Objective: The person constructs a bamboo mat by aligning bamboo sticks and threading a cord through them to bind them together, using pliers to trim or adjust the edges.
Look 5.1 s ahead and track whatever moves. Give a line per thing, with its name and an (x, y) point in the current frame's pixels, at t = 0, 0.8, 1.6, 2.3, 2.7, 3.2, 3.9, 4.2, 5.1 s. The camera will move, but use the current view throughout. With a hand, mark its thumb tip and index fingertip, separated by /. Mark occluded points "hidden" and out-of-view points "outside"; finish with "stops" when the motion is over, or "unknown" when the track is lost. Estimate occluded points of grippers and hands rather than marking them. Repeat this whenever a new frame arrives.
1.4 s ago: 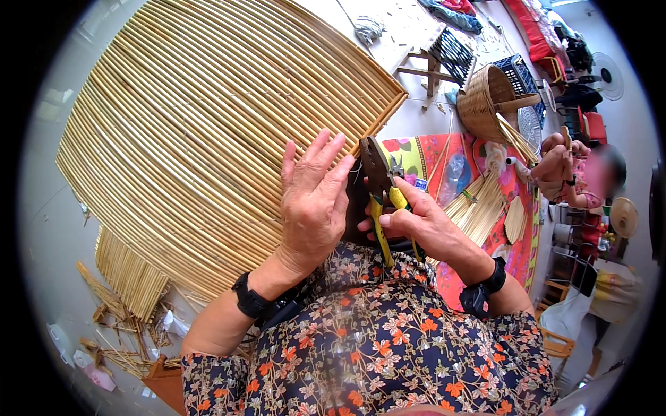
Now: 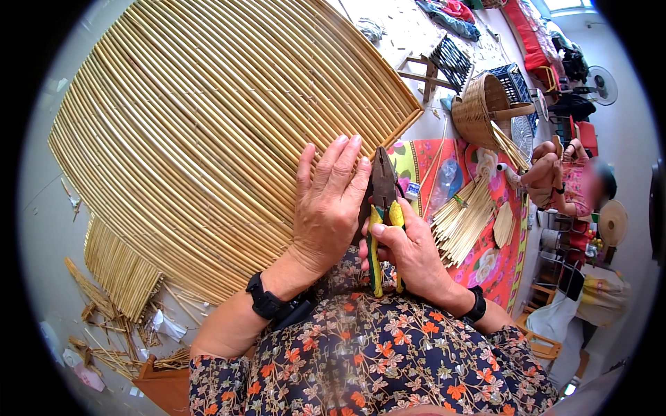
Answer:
bamboo stick mat: (224, 135) (211, 128) (190, 153) (199, 148) (205, 153) (202, 157) (200, 160) (196, 165) (210, 192)
yellow-handled pliers: (384, 213) (395, 230) hidden hidden hidden hidden hidden hidden hidden
needle with white cord: hidden hidden (320, 156) (325, 184) (325, 183) (323, 184) hidden hidden (299, 187)
left hand: (354, 190)/(366, 161) (333, 173)/(342, 149) (277, 197)/(269, 157) (281, 214)/(288, 196) (287, 213)/(293, 195) (282, 216)/(296, 197) (281, 219)/(296, 201) (278, 226)/(289, 211) (266, 257)/(278, 243)
right hand: (375, 222)/(373, 214) (394, 265)/(371, 211) (364, 222)/(369, 214) (325, 188)/(312, 183) (319, 200)/(311, 199) (325, 202)/(316, 194) (316, 177)/(318, 167) (295, 157)/(301, 160) (322, 175)/(327, 180)

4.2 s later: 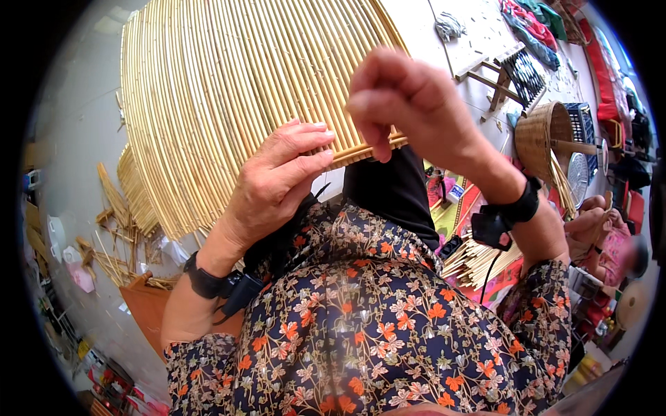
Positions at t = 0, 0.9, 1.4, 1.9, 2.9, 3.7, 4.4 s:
bamboo stick mat: (255, 88) (261, 117) (272, 116) (273, 120) hidden (273, 124) (273, 125)
needle with white cord: hidden (350, 132) (364, 149) (366, 181) (362, 188) (357, 195) (357, 193)
left hand: (318, 171)/(333, 158) (296, 197)/(312, 186) (308, 199)/(314, 191) (308, 203)/(312, 194) unknown
right hand: (354, 92)/(359, 100) (376, 131)/(380, 139) (388, 146)/(387, 144) (392, 191)/(388, 181) (400, 196)/(378, 189) (396, 197)/(381, 192) (398, 193)/(385, 190)

